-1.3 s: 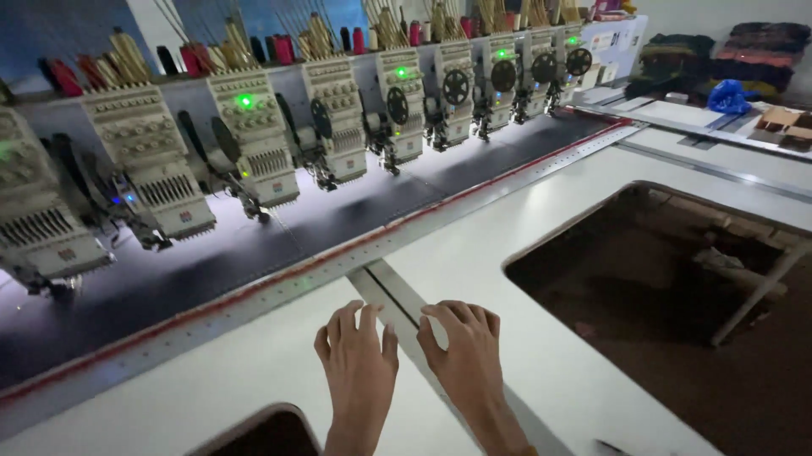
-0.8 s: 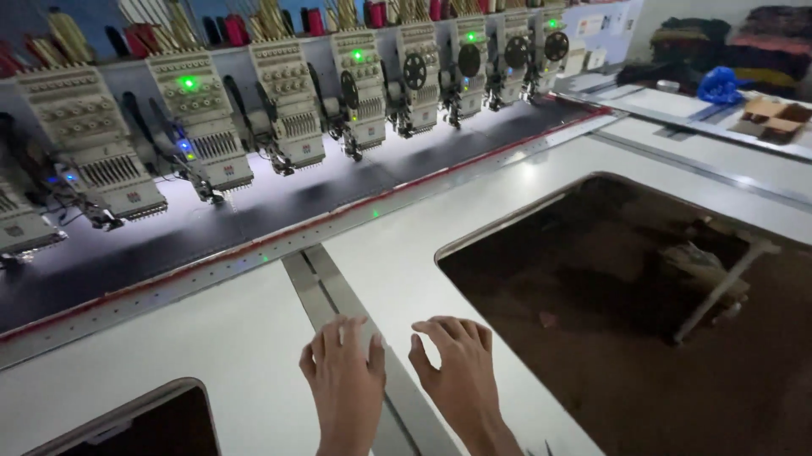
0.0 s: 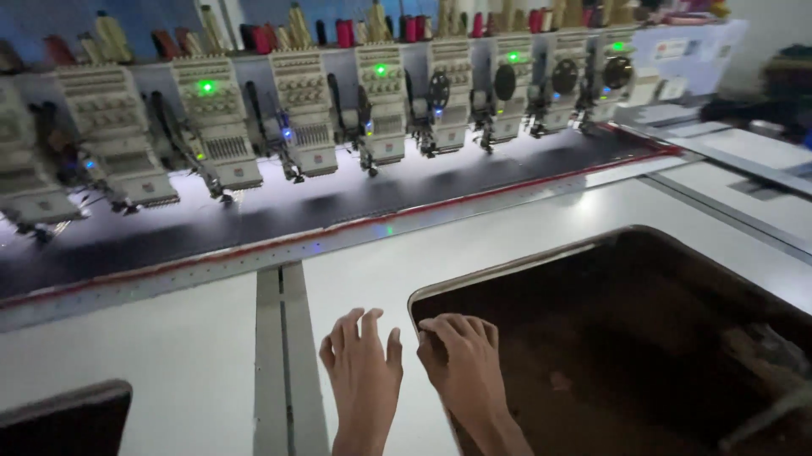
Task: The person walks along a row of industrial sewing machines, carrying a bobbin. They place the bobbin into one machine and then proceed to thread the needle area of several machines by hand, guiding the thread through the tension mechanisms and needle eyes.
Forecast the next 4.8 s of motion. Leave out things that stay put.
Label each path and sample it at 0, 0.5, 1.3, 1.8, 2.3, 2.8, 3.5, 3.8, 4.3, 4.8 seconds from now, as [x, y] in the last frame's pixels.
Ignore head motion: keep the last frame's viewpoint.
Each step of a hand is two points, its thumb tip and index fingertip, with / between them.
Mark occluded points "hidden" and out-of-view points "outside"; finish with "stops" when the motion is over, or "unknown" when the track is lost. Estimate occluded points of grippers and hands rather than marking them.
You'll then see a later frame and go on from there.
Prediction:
thin gold sequin strip: hidden hidden hidden hidden hidden hidden [313, 191] [317, 202] [320, 218] [311, 205]
left hand: [395, 334]/[381, 315] [407, 321]/[379, 312] [400, 247]/[375, 233] [344, 178]/[331, 175] [320, 157]/[310, 156] [316, 166]/[314, 164] [292, 194]/[289, 192] [298, 193]/[293, 198] [310, 199]/[310, 199] [307, 204]/[308, 204]
right hand: [420, 342]/[421, 325] [437, 315]/[432, 304] [418, 250]/[413, 240] [370, 191]/[364, 179] [339, 174]/[333, 162] [332, 197]/[329, 189] [329, 211]/[327, 205] [324, 210]/[324, 202] [321, 208]/[322, 199] [315, 209]/[314, 199]

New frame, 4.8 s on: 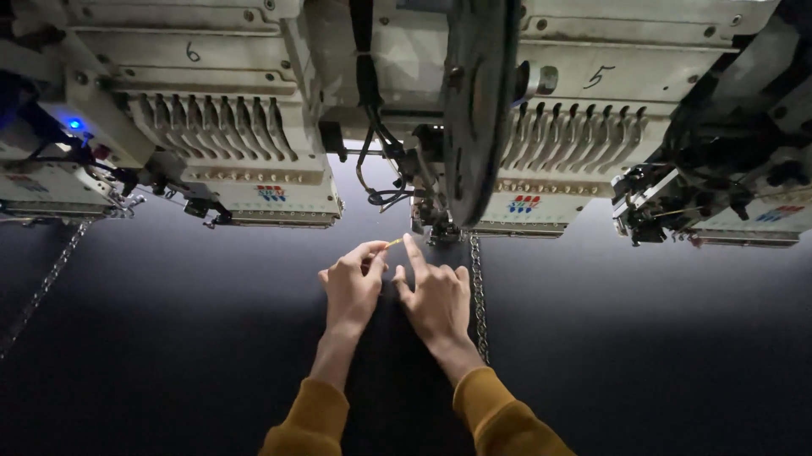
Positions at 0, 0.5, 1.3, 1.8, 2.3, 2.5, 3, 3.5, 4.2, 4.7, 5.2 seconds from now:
thin gold sequin strip: [395, 242] [401, 240] [410, 237] [397, 249] [374, 269] [374, 269] [374, 269] [374, 269] [374, 269] [374, 269] hidden
left hand: [385, 251]/[388, 247] [339, 236]/[358, 223] [389, 253]/[380, 256] [367, 245]/[363, 253] [407, 332]/[370, 306] [472, 368]/[420, 336] [638, 398]/[594, 363] [645, 431]/[609, 389] outside unknown
right hand: [401, 271]/[407, 236] [398, 272]/[399, 240] [403, 271]/[397, 240] [405, 277]/[397, 248] [445, 325]/[431, 295] [502, 355]/[482, 328] [705, 420]/[678, 390] [696, 439]/[683, 392] outside unknown

